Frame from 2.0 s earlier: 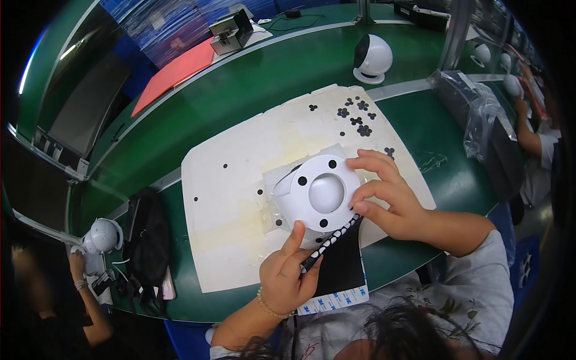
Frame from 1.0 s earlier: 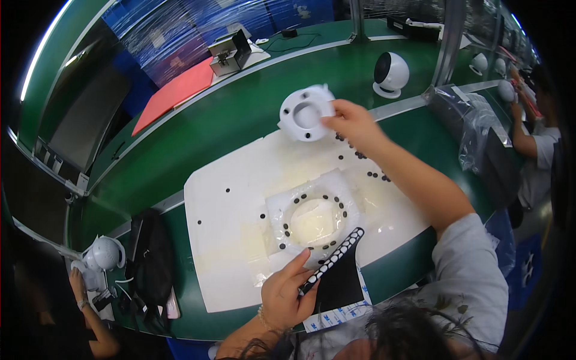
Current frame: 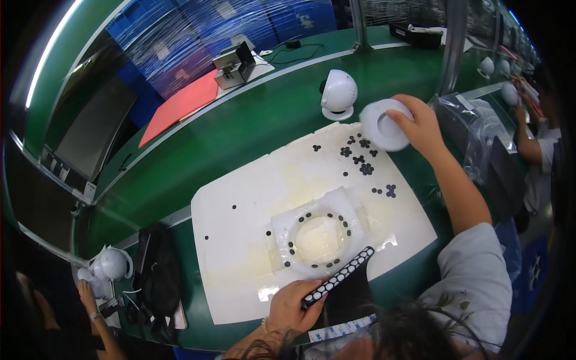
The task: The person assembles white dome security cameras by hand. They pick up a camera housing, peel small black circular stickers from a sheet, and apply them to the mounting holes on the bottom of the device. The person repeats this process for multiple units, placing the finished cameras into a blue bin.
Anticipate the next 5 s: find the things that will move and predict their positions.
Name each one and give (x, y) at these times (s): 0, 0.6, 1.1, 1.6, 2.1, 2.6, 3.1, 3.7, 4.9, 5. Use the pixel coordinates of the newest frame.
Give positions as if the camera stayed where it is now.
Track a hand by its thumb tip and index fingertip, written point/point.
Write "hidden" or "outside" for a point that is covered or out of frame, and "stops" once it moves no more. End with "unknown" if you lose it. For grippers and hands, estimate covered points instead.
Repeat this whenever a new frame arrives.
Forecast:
white dome camera: (386, 125) (319, 241) (325, 234) (325, 234) (325, 234) (327, 240) (330, 241) (321, 247) stops
black sticker sheet: (347, 290) (339, 297) (330, 300) (330, 310) (338, 309) (346, 293) stops
left hand: (325, 296)/(321, 280) (322, 298)/(315, 285) (316, 296)/(312, 286) (321, 298)/(310, 296) (323, 298)/(311, 295) (327, 296)/(323, 287) (327, 296)/(323, 289) (327, 296)/(324, 286) stops
right hand: (395, 114)/(393, 104) (346, 260)/(337, 237) (338, 316)/(323, 315) (344, 303)/(329, 308) (341, 298)/(318, 301) (347, 207)/(333, 166) (349, 211)/(332, 174) (331, 230)/(311, 210) (338, 241)/(318, 212) (330, 238)/(308, 199)

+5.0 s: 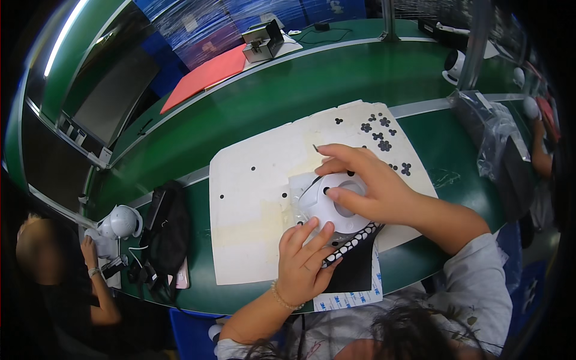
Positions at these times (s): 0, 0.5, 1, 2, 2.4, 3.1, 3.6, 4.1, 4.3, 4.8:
white dome camera: (334, 203) (337, 201) (335, 200) (340, 198) stops
left hand: (332, 258)/(331, 249) (333, 257)/(330, 249) (333, 257)/(329, 248) (334, 252)/(326, 245) (332, 253)/(325, 246) (332, 259)/(327, 249) (333, 255)/(323, 244) stops
right hand: (342, 197)/(323, 155) (351, 195)/(341, 163) (357, 226)/(358, 222) (361, 255)/(348, 226) (360, 252)/(346, 227) (366, 246)/(361, 243) (373, 212)/(370, 207) (373, 211)/(370, 206) (373, 211)/(370, 206) (376, 214)/(371, 198)

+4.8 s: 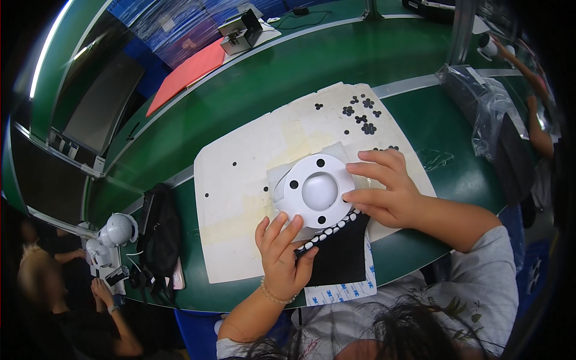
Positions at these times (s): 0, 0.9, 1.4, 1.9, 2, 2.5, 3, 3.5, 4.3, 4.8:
white dome camera: (315, 193) (373, 51) (458, 43) stops
white dome camera: hidden (226, 327) (226, 327) (226, 327) (226, 327) (244, 326) (247, 341) (203, 287) (323, 187) (319, 183)
black sticker sheet: (339, 254) (307, 219) (316, 211) (355, 174) (361, 172) (381, 167) (320, 206) (336, 283) (323, 291) (318, 286)
left hand: (314, 246)/(304, 238) (275, 200)/(275, 188) (254, 234)/(234, 217) (242, 336)/(228, 338) (240, 330)/(224, 333) (248, 320)/(237, 324) (244, 341)/(239, 339) (185, 319)/(184, 275) (335, 230)/(304, 164) (295, 211)/(285, 163)
right hand: (361, 204)/(353, 188) (379, 73)/(378, 69) (340, 181)/(333, 162) (367, 142)/(362, 129) (372, 138)/(367, 126) (386, 131)/(381, 123) (342, 190)/(336, 160) (375, 265)/(355, 266) (364, 279)/(344, 293) (352, 275)/(331, 268)

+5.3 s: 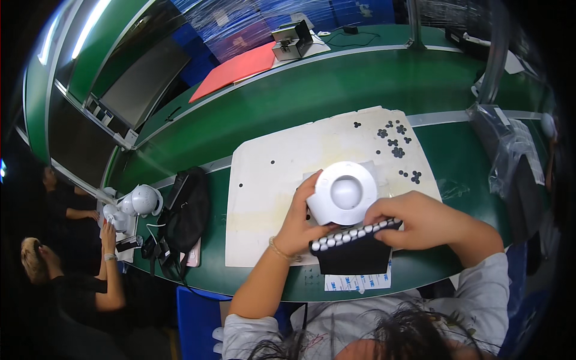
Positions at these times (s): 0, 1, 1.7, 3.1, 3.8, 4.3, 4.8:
black sticker sheet: (355, 249) (341, 243) (336, 241) (344, 244) (349, 246) stops
left hand: (339, 227)/(322, 184) (320, 239)/(321, 223) (317, 239)/(318, 229) (329, 239)/(330, 225) (332, 248)/(336, 234) stops
right hand: (382, 238)/(371, 225) (365, 228)/(361, 213) (370, 226)/(368, 219) (377, 190)/(369, 155) (364, 166)/(347, 125) (364, 169)/(350, 134) (341, 184)/(323, 152)

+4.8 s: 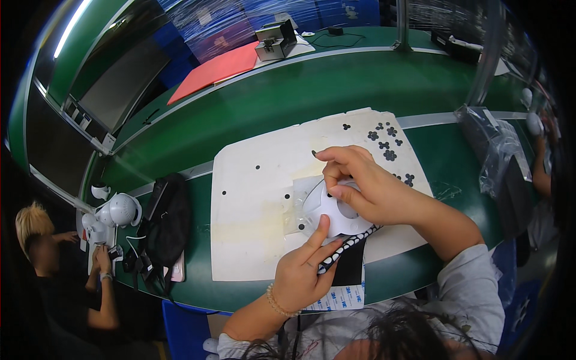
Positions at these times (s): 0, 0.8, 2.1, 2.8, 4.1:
white dome camera: (335, 209) (338, 201) (344, 198) stops
right hand: (340, 192)/(321, 157) (361, 224)/(363, 222) (361, 243)/(352, 223) (361, 254)/(357, 233) (373, 217)/(371, 212)

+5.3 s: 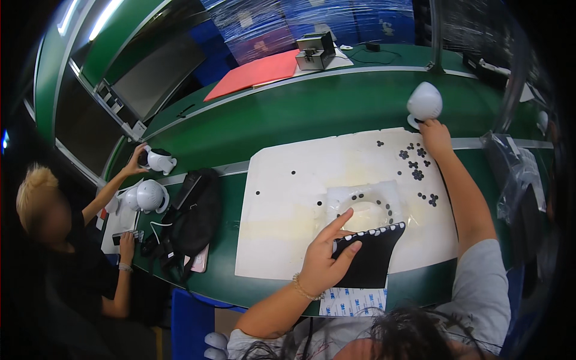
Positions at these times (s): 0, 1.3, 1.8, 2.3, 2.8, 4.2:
white dome camera: (425, 104) hidden hidden hidden (474, 121) hidden
white dome camera: (216, 340) (216, 339) (229, 343) (238, 342) (242, 232) (298, 152)
black sticker sheet: (367, 256) (406, 215) (420, 217) (376, 240) (357, 258) (398, 222)
left hand: (357, 244)/(350, 213) (224, 342)/(211, 340) (233, 339)/(217, 338) (241, 345)/(222, 339) (241, 259)/(226, 219) outside
right hand: (422, 130)/(422, 128) (424, 192)/(425, 175) (434, 191)/(434, 176) (399, 217)/(399, 201) (383, 238)/(382, 222) (415, 199)/(415, 183)

